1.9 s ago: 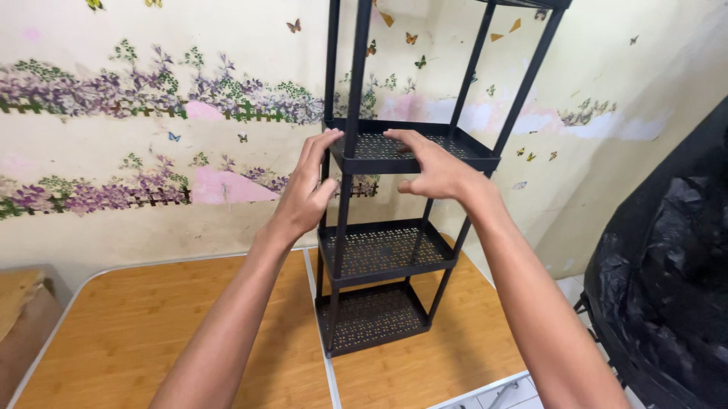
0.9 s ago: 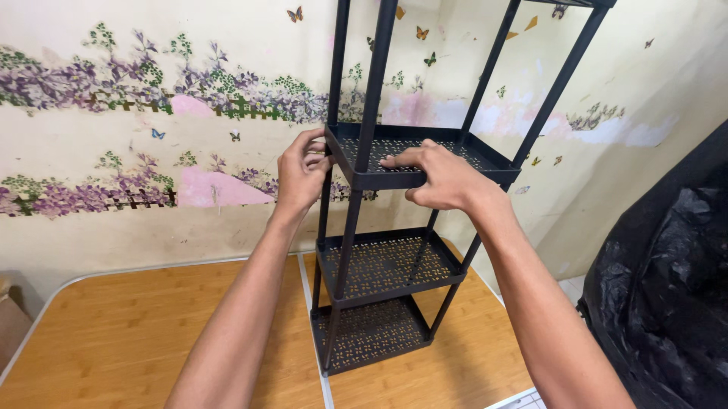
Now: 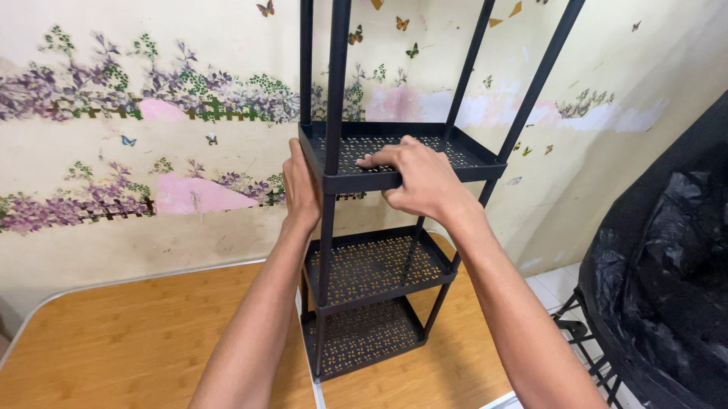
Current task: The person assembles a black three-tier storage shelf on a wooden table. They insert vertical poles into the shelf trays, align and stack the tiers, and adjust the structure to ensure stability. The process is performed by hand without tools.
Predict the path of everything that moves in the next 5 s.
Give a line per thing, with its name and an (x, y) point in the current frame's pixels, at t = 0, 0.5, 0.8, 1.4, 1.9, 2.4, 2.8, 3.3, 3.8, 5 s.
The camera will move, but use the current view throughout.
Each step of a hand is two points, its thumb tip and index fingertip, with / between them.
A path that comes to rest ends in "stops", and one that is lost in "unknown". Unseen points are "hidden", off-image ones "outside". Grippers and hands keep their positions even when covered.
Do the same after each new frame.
black plastic tiered storage shelf: (396, 159) (394, 161) (398, 160) (405, 164) (405, 163) (409, 167) (397, 166) (397, 162) (405, 170) (390, 163)
left hand: (303, 142)/(315, 159) (305, 147)/(318, 158) (290, 95)/(294, 90) (367, 100)/(373, 98) (312, 86)/(357, 105) (336, 117)/(331, 118) (324, 115)/(319, 121) (307, 76)/(298, 86) (314, 63)/(317, 105) (446, 148)/(413, 128)
right hand: (397, 194)/(367, 165) (388, 192)/(364, 166) (393, 194)/(364, 166) (400, 203)/(368, 171) (397, 195)/(369, 168) (367, 199)/(377, 148) (496, 148)/(535, 121) (492, 145)/(485, 160) (539, 106)/(512, 140) (549, 115)/(514, 124)

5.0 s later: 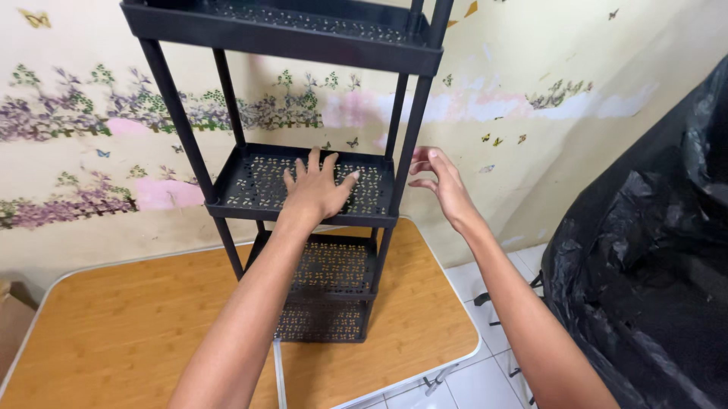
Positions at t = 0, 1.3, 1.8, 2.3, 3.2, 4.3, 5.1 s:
black plastic tiered storage shelf: (309, 186) (299, 204) (296, 204) (308, 184) (326, 169) (321, 176) (308, 182)
left hand: (354, 174)/(334, 153) (338, 200)/(325, 171) (315, 179)/(313, 179) (294, 143)/(308, 138) (303, 157)/(327, 182) (297, 160)/(326, 180) (371, 200)/(363, 178)
right hand: (432, 149)/(411, 153) (389, 191)/(380, 173) (371, 172)/(364, 172) (375, 175)/(372, 176) (345, 130)/(360, 156) (381, 194)/(356, 177) (360, 213)/(351, 214)

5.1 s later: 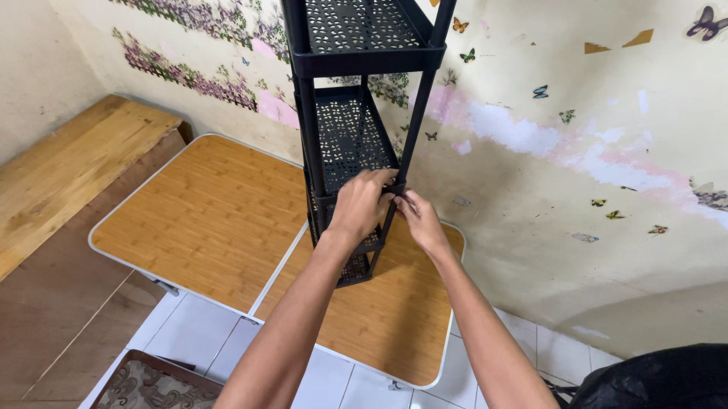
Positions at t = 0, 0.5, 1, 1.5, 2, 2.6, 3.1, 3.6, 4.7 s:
black plastic tiered storage shelf: (353, 148) (352, 149) (354, 149) (354, 151) (354, 156) (359, 155) (381, 154) (407, 165) (360, 254)
left hand: (388, 195)/(392, 171) (388, 195)/(393, 177) (391, 202)/(389, 185) (372, 217)/(389, 190) (332, 184)/(312, 157) (342, 169)/(331, 160) (446, 177)/(432, 173) (346, 138)/(338, 72) (352, 197)/(369, 116)
right hand: (398, 201)/(391, 197) (399, 199)/(391, 193) (399, 180)/(398, 161) (401, 187)/(397, 177) (401, 182)/(417, 153) (364, 166)/(376, 113) (453, 138)/(459, 125) (486, 135)/(494, 115) (525, 225)/(622, 132)

